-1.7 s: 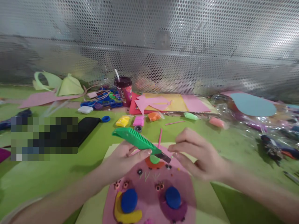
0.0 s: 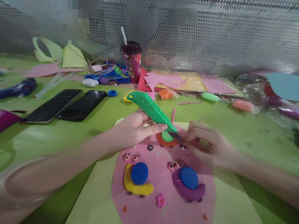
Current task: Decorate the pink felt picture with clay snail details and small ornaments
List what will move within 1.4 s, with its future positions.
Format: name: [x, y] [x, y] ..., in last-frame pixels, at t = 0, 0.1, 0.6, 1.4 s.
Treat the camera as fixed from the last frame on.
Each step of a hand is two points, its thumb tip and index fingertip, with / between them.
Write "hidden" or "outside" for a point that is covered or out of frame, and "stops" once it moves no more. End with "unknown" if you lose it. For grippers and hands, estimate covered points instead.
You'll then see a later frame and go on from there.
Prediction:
green utility knife: [152, 110] [152, 110] [153, 111] [150, 117]
left hand: [167, 127]/[170, 123] [167, 127]/[170, 123] [166, 128]/[167, 126] [159, 129]/[159, 124]

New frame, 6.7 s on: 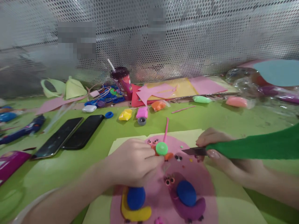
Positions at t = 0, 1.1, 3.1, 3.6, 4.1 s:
green utility knife: [257, 146] [252, 144] hidden hidden [240, 142]

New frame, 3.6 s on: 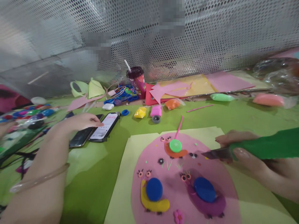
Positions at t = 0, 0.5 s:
left hand: [106, 122]/[100, 126] [150, 123]/[150, 125]

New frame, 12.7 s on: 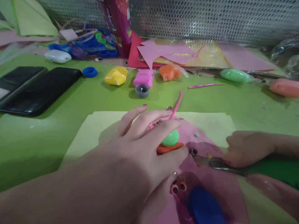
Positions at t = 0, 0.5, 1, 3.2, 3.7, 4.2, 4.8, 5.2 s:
left hand: [162, 168]/[187, 156] [173, 167]/[185, 159] [162, 165]/[186, 155] [168, 166]/[184, 158] [166, 164]/[185, 157] [166, 165]/[191, 156] [174, 175]/[186, 170] [168, 171]/[189, 155]

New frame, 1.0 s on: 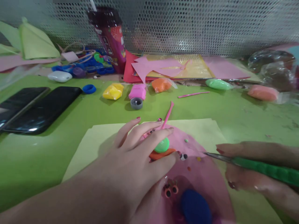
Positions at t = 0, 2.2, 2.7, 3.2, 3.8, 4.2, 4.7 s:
green utility knife: [264, 169] hidden hidden hidden outside outside outside
left hand: [154, 170]/[175, 159] [159, 171]/[174, 162] [157, 169]/[175, 161] [158, 170]/[179, 159] [165, 179]/[177, 173] [161, 176]/[179, 159] [164, 177]/[180, 165]

